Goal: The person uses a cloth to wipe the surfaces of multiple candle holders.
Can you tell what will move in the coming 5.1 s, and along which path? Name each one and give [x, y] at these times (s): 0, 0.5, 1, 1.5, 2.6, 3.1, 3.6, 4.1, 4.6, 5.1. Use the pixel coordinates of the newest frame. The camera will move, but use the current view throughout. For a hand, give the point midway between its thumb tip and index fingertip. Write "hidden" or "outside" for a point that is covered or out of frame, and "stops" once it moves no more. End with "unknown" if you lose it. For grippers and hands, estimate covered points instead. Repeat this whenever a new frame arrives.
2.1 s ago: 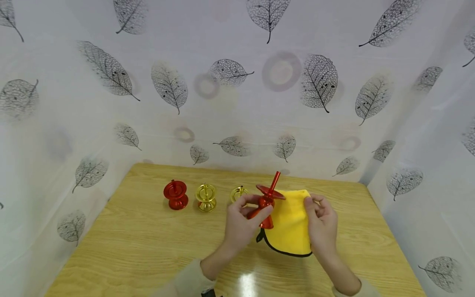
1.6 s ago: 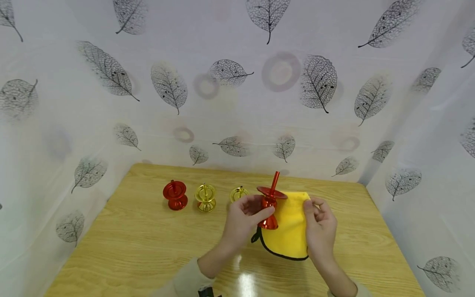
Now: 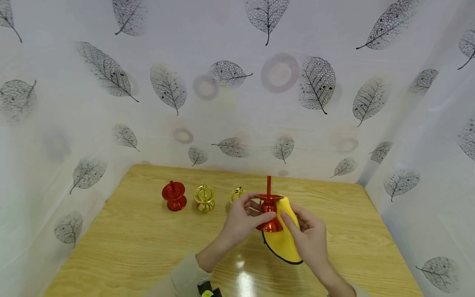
yellow cloth with black trim: [285, 233] [286, 231] [284, 239] [286, 235] [287, 233] [289, 236] [290, 238] [289, 233] [289, 242] [289, 241]
right hand: [283, 210] [283, 215] [286, 211] [283, 213] [284, 212] [289, 211] [288, 212] [281, 219] [284, 212] [284, 212]

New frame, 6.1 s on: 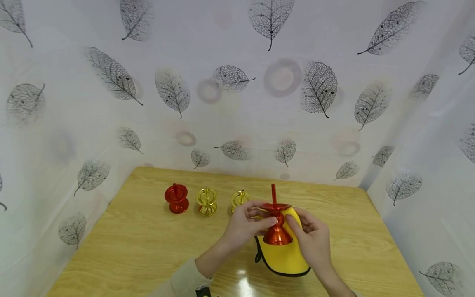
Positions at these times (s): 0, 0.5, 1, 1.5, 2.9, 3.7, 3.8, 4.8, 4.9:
yellow cloth with black trim: [286, 249] [290, 240] [293, 243] [293, 243] [295, 245] [305, 247] [308, 246] [325, 249] [325, 249]
right hand: [287, 214] [285, 218] [292, 216] [288, 220] [289, 221] [305, 226] [309, 225] [329, 223] [329, 223]

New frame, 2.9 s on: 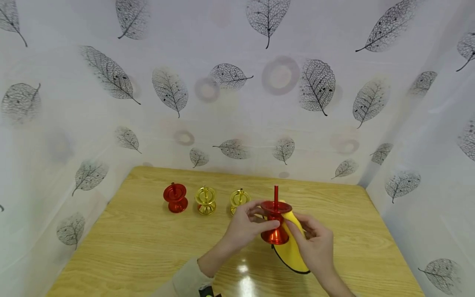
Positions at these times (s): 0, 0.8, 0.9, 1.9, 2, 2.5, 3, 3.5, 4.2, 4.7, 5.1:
red candle holder: [275, 218] [277, 216] [275, 215] [273, 211] [273, 210] [274, 207] stops
yellow cloth with black trim: [293, 243] [304, 245] [307, 244] [323, 247] stops
left hand: [275, 212] [278, 212] [277, 212] [273, 209] [272, 208] [273, 204] [271, 209] [255, 218] [234, 205] [240, 200] [241, 201]
right hand: [287, 219] [303, 224] [307, 223] [327, 221] stops

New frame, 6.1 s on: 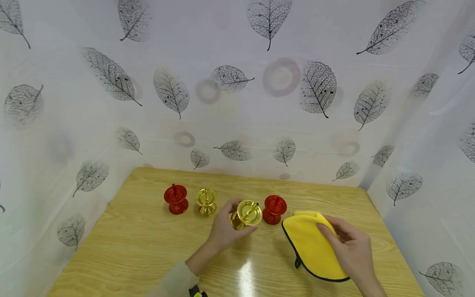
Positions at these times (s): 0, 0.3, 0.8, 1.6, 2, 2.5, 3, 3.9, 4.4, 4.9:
gold candle holder: [246, 214] [251, 219] [257, 227] [260, 228] [259, 227] [261, 227] [259, 228] [259, 230] [258, 229] [261, 231]
yellow cloth with black trim: [313, 245] [307, 242] [296, 242] [289, 246] [276, 225] [282, 232] [273, 227] [285, 256] [273, 224] [285, 242]
left hand: [251, 215] [256, 221] [262, 230] [266, 232] [267, 232] [265, 231] [268, 233] stops
right hand: [318, 221] [312, 219] [295, 220] [275, 227] [267, 235] [277, 239] [265, 238] [267, 228] [267, 242] [282, 244]

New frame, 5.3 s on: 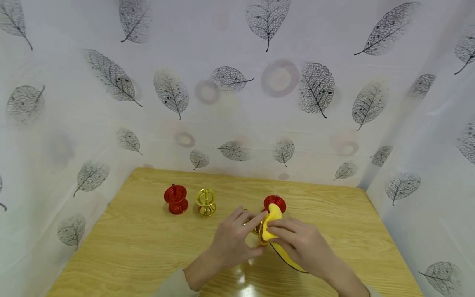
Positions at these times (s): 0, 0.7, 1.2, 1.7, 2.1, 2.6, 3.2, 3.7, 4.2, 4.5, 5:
yellow cloth with black trim: [278, 236] [294, 251] [290, 244] [280, 246] [281, 254] [288, 252] [280, 259] [278, 247] [280, 257] [281, 261] [288, 252]
right hand: [268, 237] [281, 234] [286, 226] [269, 236] [267, 238] [282, 230] [268, 230] [268, 239] [268, 232] [269, 232] [285, 224]

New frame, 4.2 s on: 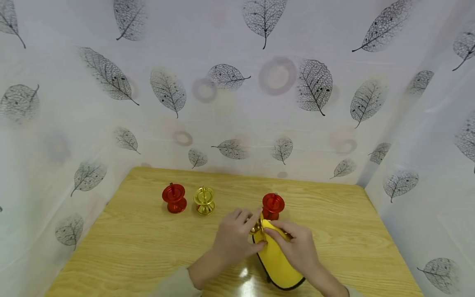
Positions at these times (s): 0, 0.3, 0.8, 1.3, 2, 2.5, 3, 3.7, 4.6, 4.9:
gold candle holder: [258, 227] [258, 228] [255, 226] [259, 230] [252, 224] [257, 228] [254, 226] [255, 228] [258, 237] [255, 236]
yellow cloth with black trim: [278, 256] [279, 259] [286, 250] [279, 257] [271, 234] [280, 258] [285, 253] [275, 246] [281, 245] [270, 227]
left hand: [265, 227] [266, 229] [263, 228] [266, 229] [259, 226] [265, 228] [262, 227] [262, 228] [266, 241] [265, 241]
right hand: [266, 230] [267, 230] [283, 222] [270, 226] [267, 233] [265, 235] [281, 227] [266, 238] [272, 238] [264, 247]

